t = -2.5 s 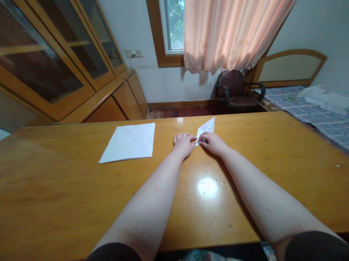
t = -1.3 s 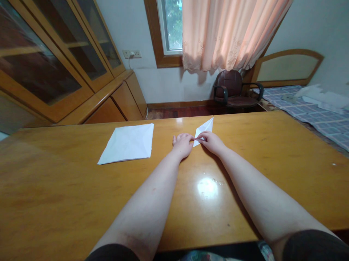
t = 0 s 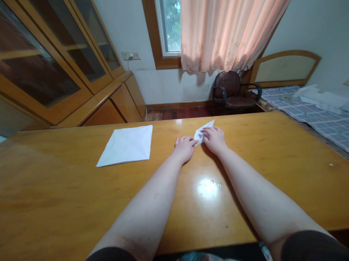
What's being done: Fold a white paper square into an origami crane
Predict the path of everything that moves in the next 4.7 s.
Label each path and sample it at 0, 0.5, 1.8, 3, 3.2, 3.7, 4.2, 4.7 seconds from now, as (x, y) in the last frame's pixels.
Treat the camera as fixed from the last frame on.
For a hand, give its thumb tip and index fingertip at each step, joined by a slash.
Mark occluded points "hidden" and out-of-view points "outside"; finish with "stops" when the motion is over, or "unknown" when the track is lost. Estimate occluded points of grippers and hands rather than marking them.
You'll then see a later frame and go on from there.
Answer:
partly folded white origami paper: (200, 135) (196, 139) (196, 142) stops
left hand: (194, 146)/(199, 142) (191, 142)/(191, 142) (195, 146)/(198, 139) (193, 145)/(193, 137) (192, 144)/(192, 136) (192, 145)/(191, 136) (190, 144)/(191, 136) (190, 142)/(194, 140)

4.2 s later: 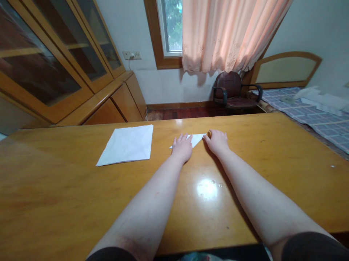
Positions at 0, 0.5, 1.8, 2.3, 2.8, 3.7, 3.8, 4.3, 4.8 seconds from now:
left hand: (191, 144)/(192, 136) (191, 142)/(194, 140) (192, 143)/(191, 143) (191, 142)/(187, 132) (188, 141)/(190, 138) (193, 142)/(192, 143) (192, 142)/(192, 143) (196, 145)/(196, 145) (194, 142)/(192, 145)
right hand: (204, 135)/(208, 133) (202, 138)/(201, 138) (202, 140)/(203, 136) (199, 141)/(197, 141) (198, 143)/(195, 140) (196, 143)/(197, 143) (196, 142)/(198, 143) (198, 144)/(198, 145) (197, 143)/(200, 146)

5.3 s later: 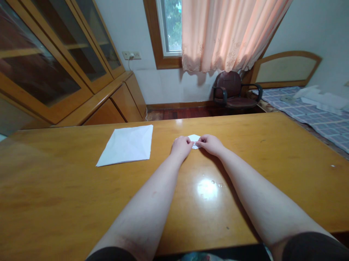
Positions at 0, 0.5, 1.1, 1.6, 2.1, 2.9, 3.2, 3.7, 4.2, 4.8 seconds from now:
left hand: (193, 142)/(191, 145) (192, 143)/(191, 145) (192, 143)/(190, 145) (192, 143)/(189, 144) (192, 143)/(192, 143) (193, 144)/(191, 144) (193, 144)/(191, 144) (192, 144)/(191, 144) (191, 144)/(190, 144) (184, 144)/(189, 142)

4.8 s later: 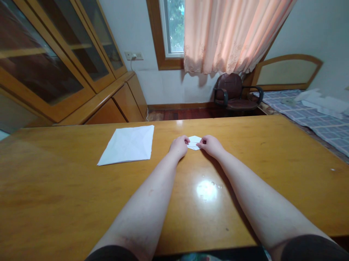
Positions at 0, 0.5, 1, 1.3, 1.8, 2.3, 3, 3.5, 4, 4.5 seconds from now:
left hand: (185, 145)/(189, 143) (192, 144)/(193, 144) (191, 145)/(193, 144) (192, 145)/(193, 144) (193, 144)/(194, 144) (193, 145)/(194, 145) (196, 146)/(193, 145) (191, 146)/(189, 143) (186, 145)/(190, 142) (185, 141)/(189, 139)
right hand: (197, 144)/(201, 147) (197, 144)/(201, 146) (202, 145)/(199, 144) (197, 144)/(200, 145) (199, 145)/(199, 142) (204, 146)/(199, 142) (198, 146)/(199, 143) (201, 147)/(200, 143) (204, 148)/(201, 143) (201, 141)/(199, 140)

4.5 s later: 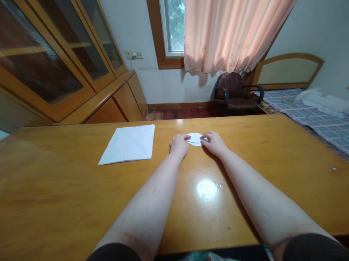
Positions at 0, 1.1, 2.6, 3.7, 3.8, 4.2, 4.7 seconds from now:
left hand: (186, 141)/(190, 138) (190, 142)/(186, 139) (195, 143)/(196, 145) (196, 145)/(194, 140) (195, 144)/(194, 140) (191, 144)/(194, 139) (192, 144)/(194, 139)

